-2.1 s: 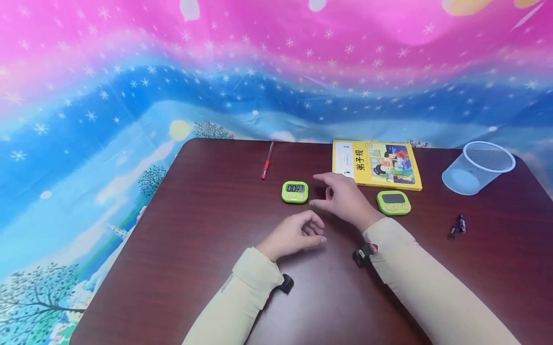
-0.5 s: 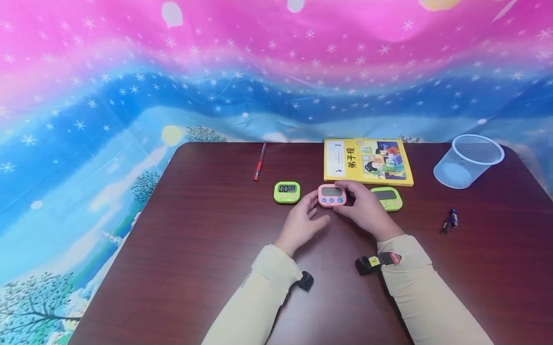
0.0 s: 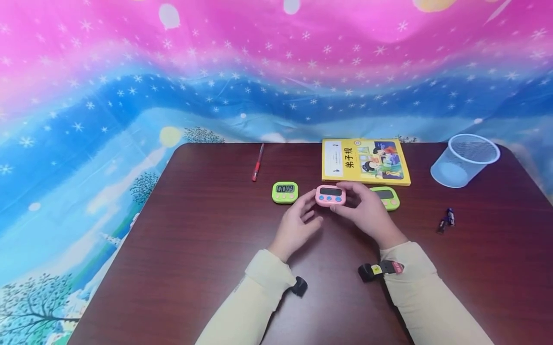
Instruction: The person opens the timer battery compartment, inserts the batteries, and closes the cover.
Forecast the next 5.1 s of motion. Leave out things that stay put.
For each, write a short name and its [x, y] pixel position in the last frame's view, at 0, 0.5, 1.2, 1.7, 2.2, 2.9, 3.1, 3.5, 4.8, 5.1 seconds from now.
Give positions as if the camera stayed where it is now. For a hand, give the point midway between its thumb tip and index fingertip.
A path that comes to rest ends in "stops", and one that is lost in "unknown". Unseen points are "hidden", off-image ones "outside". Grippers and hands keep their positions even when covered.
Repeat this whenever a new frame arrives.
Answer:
pink digital timer: [330, 196] [334, 204] [333, 217] [333, 218] [333, 221] [340, 217] [340, 220] [339, 220] [346, 227] [346, 226]
left hand: [322, 204] [323, 207] [330, 218] [329, 219] [329, 221] [337, 217] [338, 219] [338, 220] [347, 227] [346, 227]
right hand: [336, 196] [342, 204] [341, 219] [341, 221] [342, 225] [350, 222] [350, 224] [351, 207] stops

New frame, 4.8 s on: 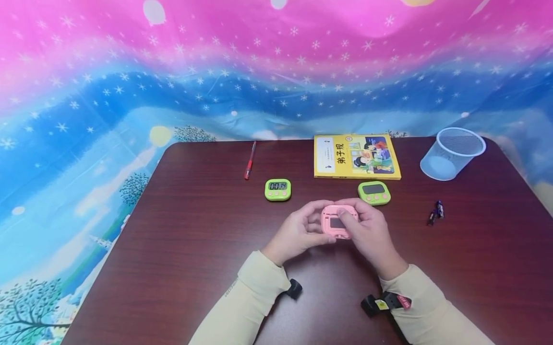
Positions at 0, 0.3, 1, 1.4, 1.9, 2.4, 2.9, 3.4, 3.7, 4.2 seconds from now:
pink digital timer: [338, 222] [338, 221] [324, 210] [320, 206] stops
pink battery cover: [339, 210] [340, 208] [354, 204] [357, 226] [361, 232] stops
left hand: [339, 223] [338, 222] [321, 210] stops
right hand: [340, 208] [341, 206] [364, 203] [367, 229] [369, 235] [371, 235] [394, 216] [430, 201] [439, 200] [445, 205]

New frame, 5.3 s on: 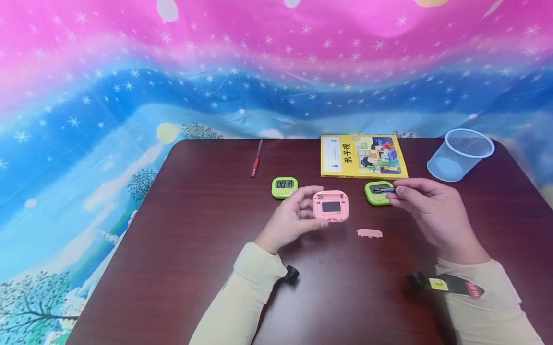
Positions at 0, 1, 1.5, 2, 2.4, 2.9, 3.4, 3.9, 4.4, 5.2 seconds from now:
pink digital timer: [331, 206] [334, 209] [335, 210] [338, 215] [337, 214] [335, 210] [331, 207] [331, 208] [332, 209] [338, 218]
pink battery cover: [369, 233] [369, 233] [369, 233] [369, 233] [369, 233] [369, 233] [368, 232] [366, 233] [363, 222] [353, 201]
black AAA battery: [385, 190] [335, 198] [337, 200] [338, 204] [338, 203] [336, 200] [331, 197] [331, 197] [332, 199] [339, 207]
left hand: [328, 207] [332, 208] [332, 210] [336, 215] [336, 215] [333, 211] [329, 208] [329, 208] [330, 210] [336, 218]
right hand: [398, 186] [350, 196] [350, 199] [353, 203] [353, 203] [363, 210] [371, 226] [373, 234] [371, 224] [364, 200]

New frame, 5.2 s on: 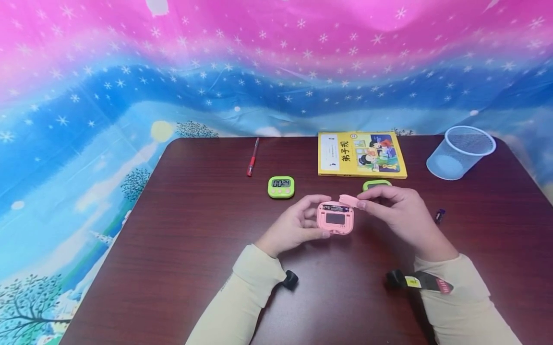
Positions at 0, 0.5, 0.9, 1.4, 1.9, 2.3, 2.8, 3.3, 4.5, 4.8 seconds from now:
pink digital timer: [335, 218] [341, 225] [338, 216] [325, 216] [323, 214] [326, 219] [329, 217] [328, 212] [333, 204] [331, 206]
pink battery cover: [350, 201] [342, 212] [339, 204] [326, 204] [323, 204] [326, 206] [328, 204] [329, 202] [333, 199] hidden
left hand: [333, 218] [340, 224] [338, 216] [329, 201] [326, 200] [331, 205] [329, 198] [327, 198] [327, 201] [327, 208]
right hand: [361, 200] [350, 212] [348, 206] [335, 203] [333, 204] [335, 207] [335, 202] [335, 203] [340, 199] [338, 207]

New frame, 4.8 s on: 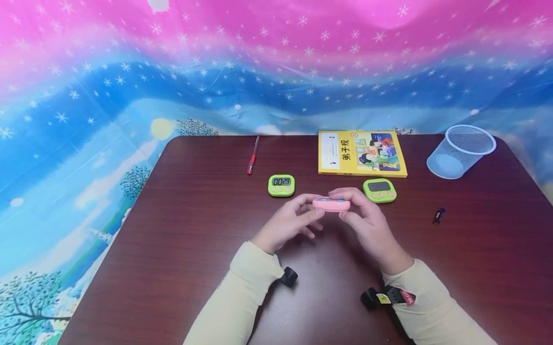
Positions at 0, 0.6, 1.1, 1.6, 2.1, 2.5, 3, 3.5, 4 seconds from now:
pink digital timer: [332, 204] [328, 207] [331, 207] [332, 209] [333, 208] [334, 208] [343, 197] [332, 191] [327, 186]
right hand: [339, 205] [332, 209] [335, 209] [336, 211] [339, 210] [341, 210] [349, 201] [337, 191] [332, 187]

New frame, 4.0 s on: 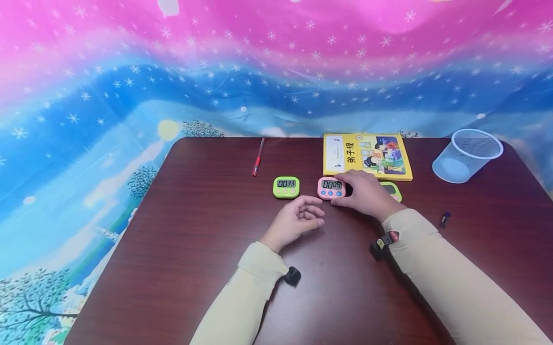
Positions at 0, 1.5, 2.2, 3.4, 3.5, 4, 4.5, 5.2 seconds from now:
green timer with pink buttons: [391, 191] [389, 194] [392, 196] [372, 210] [368, 214] [340, 212] [321, 206] [322, 221]
left hand: [325, 213] [378, 198] [385, 194] [359, 204] [355, 207] [339, 210] [329, 205] [330, 211]
right hand: [337, 189] [388, 192] [393, 196] [371, 205] [366, 208] [351, 211] [351, 206] [355, 217]

